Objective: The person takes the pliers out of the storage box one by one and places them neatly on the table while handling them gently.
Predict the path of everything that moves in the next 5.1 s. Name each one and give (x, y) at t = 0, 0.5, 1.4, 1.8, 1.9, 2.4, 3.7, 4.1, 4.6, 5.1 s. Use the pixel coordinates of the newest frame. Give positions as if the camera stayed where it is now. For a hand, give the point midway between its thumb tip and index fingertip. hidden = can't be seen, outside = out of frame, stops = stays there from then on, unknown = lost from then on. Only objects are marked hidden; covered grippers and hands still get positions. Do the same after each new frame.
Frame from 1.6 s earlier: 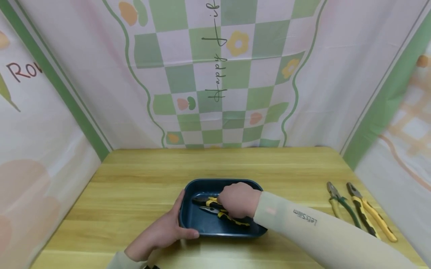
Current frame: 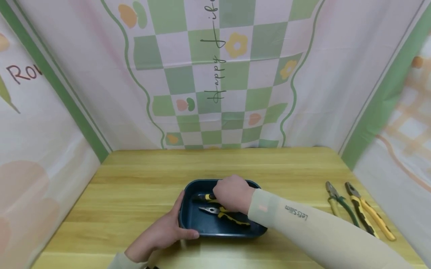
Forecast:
yellow and black combination pliers: (215, 199) (218, 197) (237, 165) (262, 156) (269, 158) (287, 179) (286, 202) (288, 202) (290, 203) (307, 205)
right hand: (232, 200) (239, 195) (256, 174) (279, 168) (286, 169) (305, 189) (292, 205) (294, 215) (293, 212) (309, 215)

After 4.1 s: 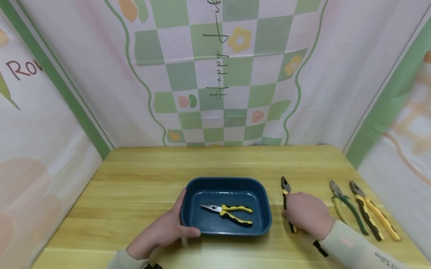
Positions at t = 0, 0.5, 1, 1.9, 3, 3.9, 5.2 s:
yellow and black combination pliers: (291, 201) (293, 202) (310, 204) (325, 205) stops
right hand: (297, 214) (296, 211) (312, 214) (326, 214) (305, 180) (248, 182) (242, 214)

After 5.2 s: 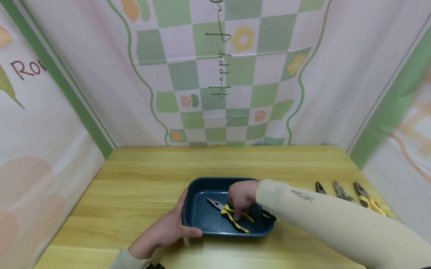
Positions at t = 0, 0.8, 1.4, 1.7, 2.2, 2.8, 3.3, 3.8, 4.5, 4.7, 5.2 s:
yellow and black needle-nose pliers: (229, 211) (228, 211) (228, 210) (225, 204) (236, 179) (277, 160) (283, 188) (284, 194) (296, 204) (301, 207) (303, 210)
right hand: (244, 215) (247, 210) (245, 209) (244, 205) (254, 181) (293, 168) (305, 191) (292, 197) (302, 210) (306, 212) (309, 214)

